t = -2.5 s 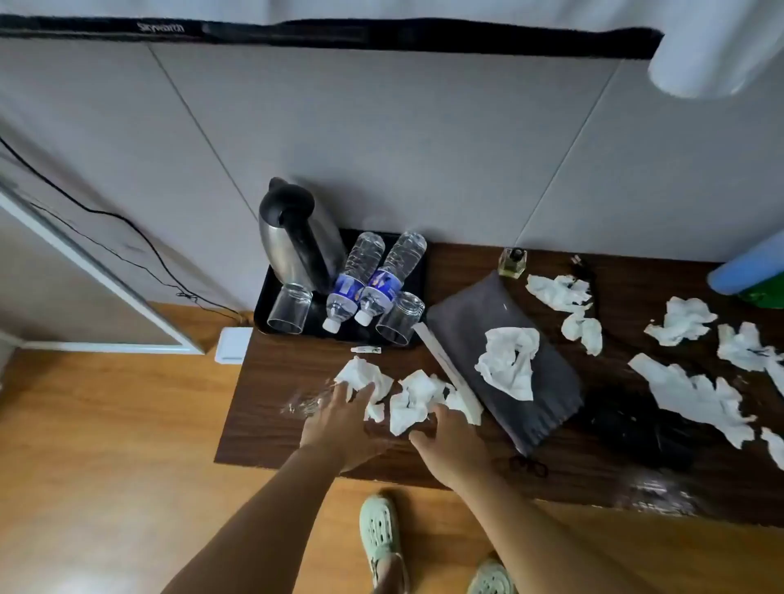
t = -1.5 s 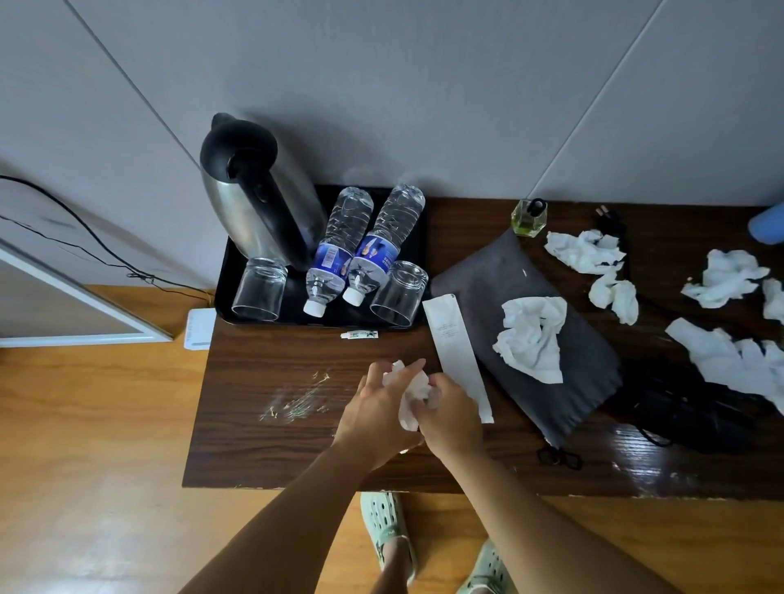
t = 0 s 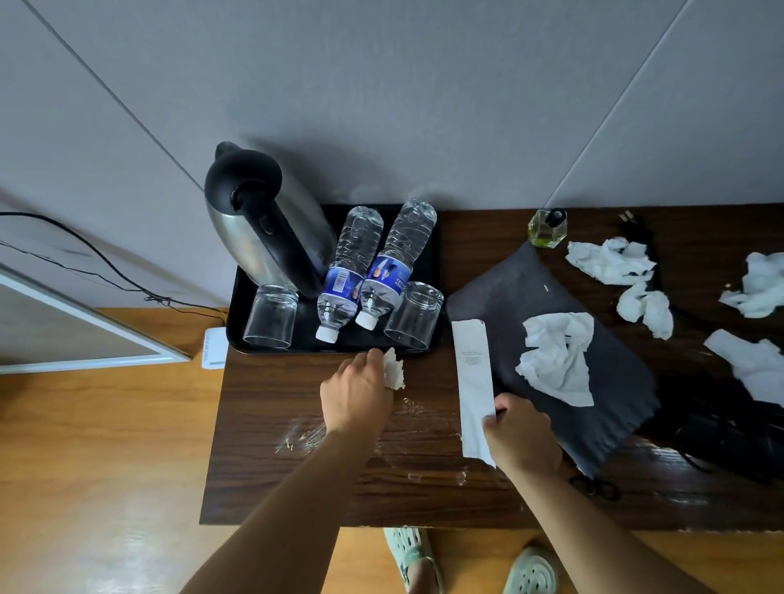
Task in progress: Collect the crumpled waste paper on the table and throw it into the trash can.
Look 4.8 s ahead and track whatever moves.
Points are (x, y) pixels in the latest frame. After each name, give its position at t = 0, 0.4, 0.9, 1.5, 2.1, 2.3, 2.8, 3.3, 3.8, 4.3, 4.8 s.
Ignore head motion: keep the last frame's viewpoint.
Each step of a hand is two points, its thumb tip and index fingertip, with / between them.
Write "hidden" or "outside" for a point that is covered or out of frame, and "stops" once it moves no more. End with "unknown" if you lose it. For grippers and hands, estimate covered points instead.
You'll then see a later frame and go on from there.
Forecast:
crumpled white tissue wad: (391, 370) (376, 395) (464, 367) (488, 382) (596, 348) (602, 362) (645, 331) (648, 323) (592, 323) (589, 321) (694, 295)
long white paper wrapper: (474, 389) (478, 390) (576, 392) (620, 410) (696, 396) (745, 393) outside (705, 309) (639, 299) (640, 307) (760, 313)
crumpled white tissue: (610, 262) (610, 262) (610, 262) (610, 262) (610, 262) (610, 262) (610, 262) (610, 262) (610, 262) (613, 274) (728, 270)
left hand: (379, 383)/(378, 367) (365, 409)/(359, 393) (457, 381)/(452, 380) (486, 392)/(470, 382) (606, 369)/(580, 337) (597, 378)/(589, 342) (645, 352)/(637, 340) (662, 349)/(650, 333) (591, 347)/(600, 334) (593, 343)/(593, 331) (693, 322)/(692, 310)
right hand: (497, 413)/(491, 416) (492, 417)/(495, 429) (580, 421)/(582, 435) (622, 443)/(630, 458) (697, 429)/(701, 443) (744, 424)/(748, 440) (780, 381)/outside (712, 339)/(707, 343) (634, 319)/(619, 242) (640, 309)/(625, 280) (743, 323)/(747, 285)

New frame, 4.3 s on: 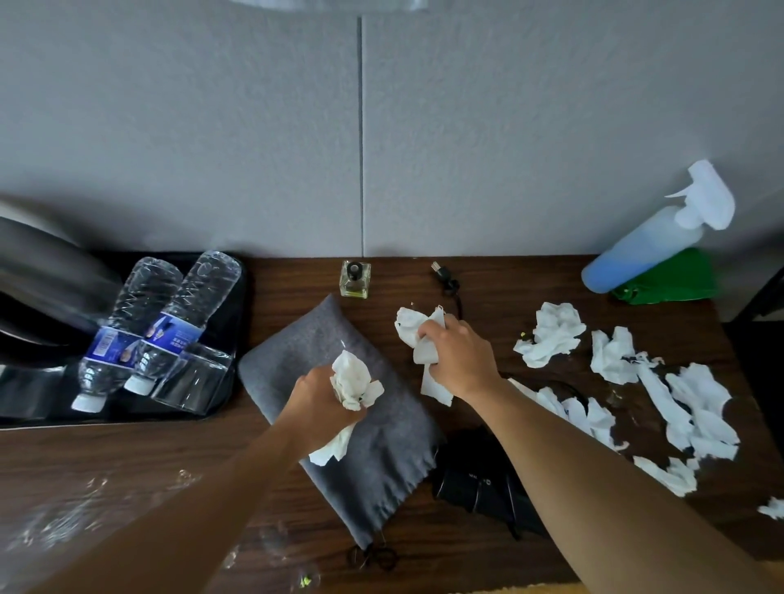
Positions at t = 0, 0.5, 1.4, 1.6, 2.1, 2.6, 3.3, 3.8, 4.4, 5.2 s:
crumpled white tissue wad: (353, 385) (441, 358) outside outside outside outside outside outside outside hidden
long white paper wrapper: (430, 361) (496, 372) outside outside outside outside outside outside outside outside
crumpled white tissue: (414, 326) (490, 329) outside outside outside outside outside outside outside hidden
left hand: (362, 406)/(361, 394) (446, 384)/(443, 372) outside outside outside outside outside outside outside outside
right hand: (433, 362)/(421, 333) (498, 381)/(499, 344) outside outside outside outside outside outside outside outside

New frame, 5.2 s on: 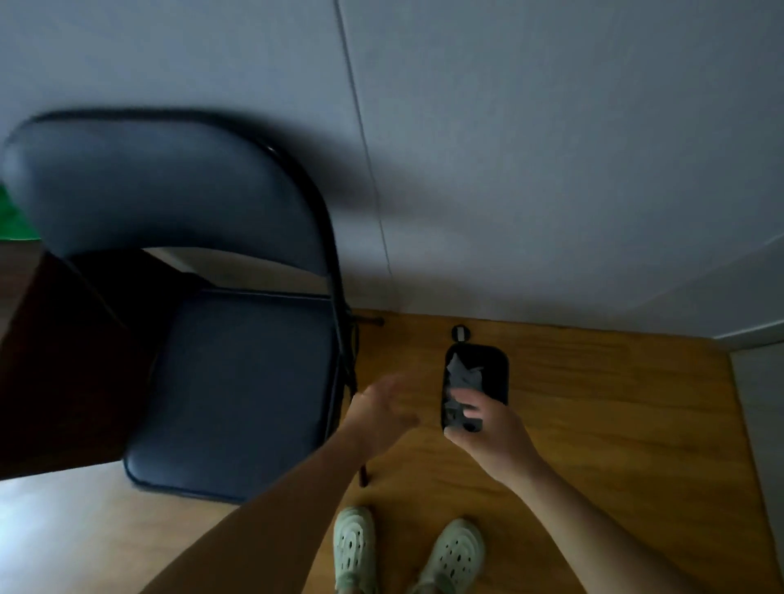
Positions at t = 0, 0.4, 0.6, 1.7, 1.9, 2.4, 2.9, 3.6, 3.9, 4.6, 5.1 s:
left hand: (415, 416)/(408, 375) (223, 441)/(223, 420) (91, 465)/(106, 441) outside outside outside outside outside outside outside outside
right hand: (444, 425)/(448, 387) (255, 426)/(267, 389) (133, 449)/(148, 410) outside outside outside outside outside outside outside outside

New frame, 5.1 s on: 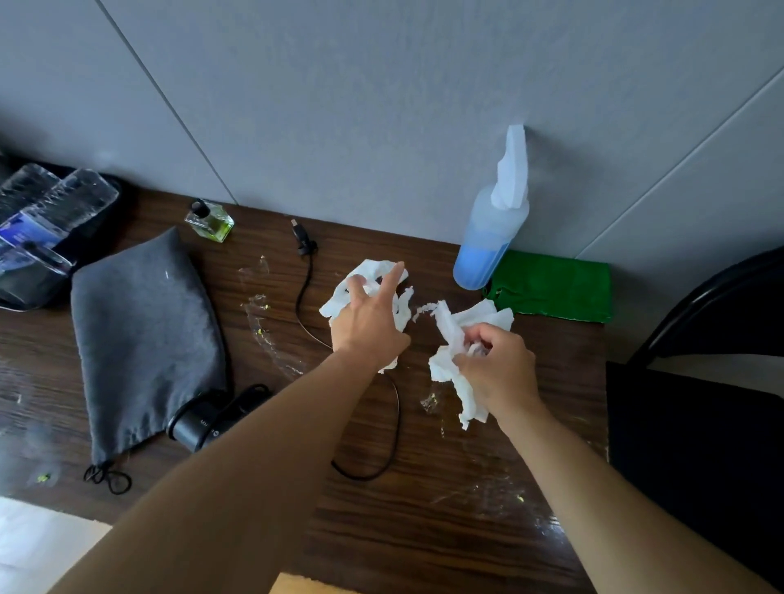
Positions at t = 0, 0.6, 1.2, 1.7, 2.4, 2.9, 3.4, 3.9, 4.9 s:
large crumpled white tissues: (377, 300) (392, 298) (570, 399) (628, 449) outside outside outside outside outside
torn white tissue bunch: (466, 352) (524, 381) (645, 442) (766, 520) outside outside outside outside outside
left hand: (397, 339)/(399, 265) (394, 318)/(386, 282) (594, 424)/(599, 394) (675, 480)/(689, 454) outside outside outside outside outside
right hand: (458, 357)/(455, 343) (517, 396)/(516, 374) (654, 460)/(659, 433) outside outside outside outside outside outside

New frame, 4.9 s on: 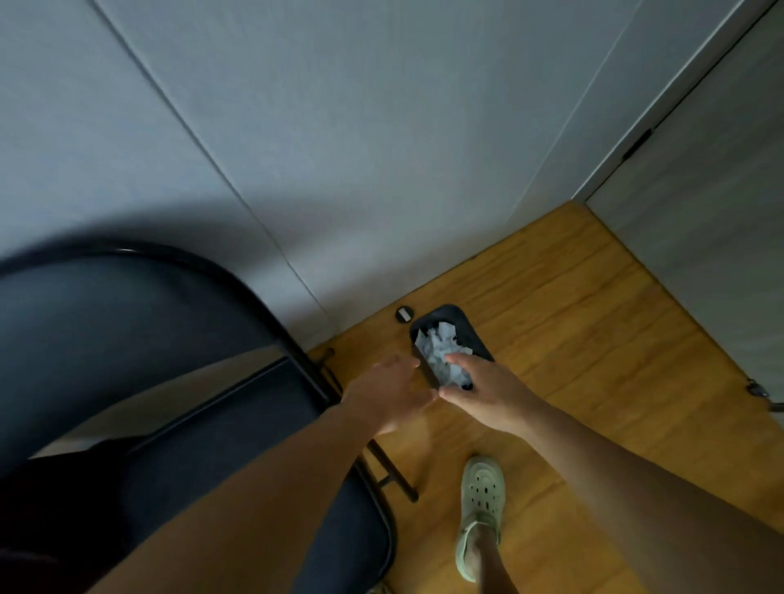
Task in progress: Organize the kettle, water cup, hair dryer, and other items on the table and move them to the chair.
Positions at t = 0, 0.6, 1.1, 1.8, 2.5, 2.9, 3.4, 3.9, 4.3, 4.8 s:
left hand: (437, 387)/(419, 356) (288, 578)/(275, 503) outside outside outside outside outside outside outside outside
right hand: (439, 387)/(445, 352) (310, 567)/(349, 480) outside outside outside outside outside outside outside outside

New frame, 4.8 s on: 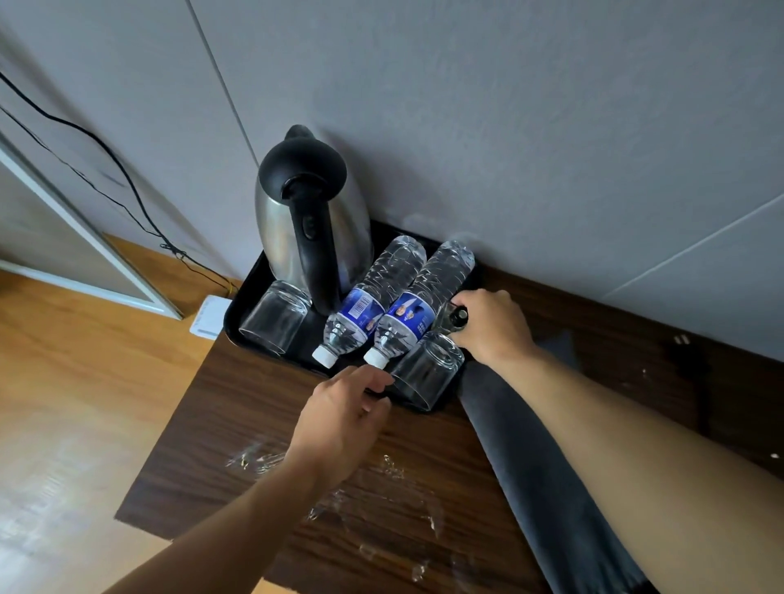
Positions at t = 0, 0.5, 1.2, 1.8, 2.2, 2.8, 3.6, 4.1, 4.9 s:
grey drawstring pouch: (539, 472) (539, 472) (578, 478) (487, 419) (443, 357) (410, 327) stops
black corded hair dryer: (700, 591) (700, 591) (700, 591) (700, 591) (700, 591) (700, 591) outside (722, 591) (605, 486)
left hand: (382, 398)/(390, 379) (422, 399)/(427, 382) (518, 411)/(519, 364) (444, 345)/(419, 357) (340, 373)/(342, 377) (351, 388)/(322, 414) (453, 401)/(446, 382) (552, 466)/(544, 416) (656, 470)/(607, 446)
right hand: (449, 333)/(452, 305) (492, 361)/(484, 315) (577, 403)/(579, 399) (599, 468)/(574, 425) (542, 288)/(534, 277) (479, 341)/(480, 296) outside/(707, 570) outside/(721, 521) (700, 482)/(720, 515)

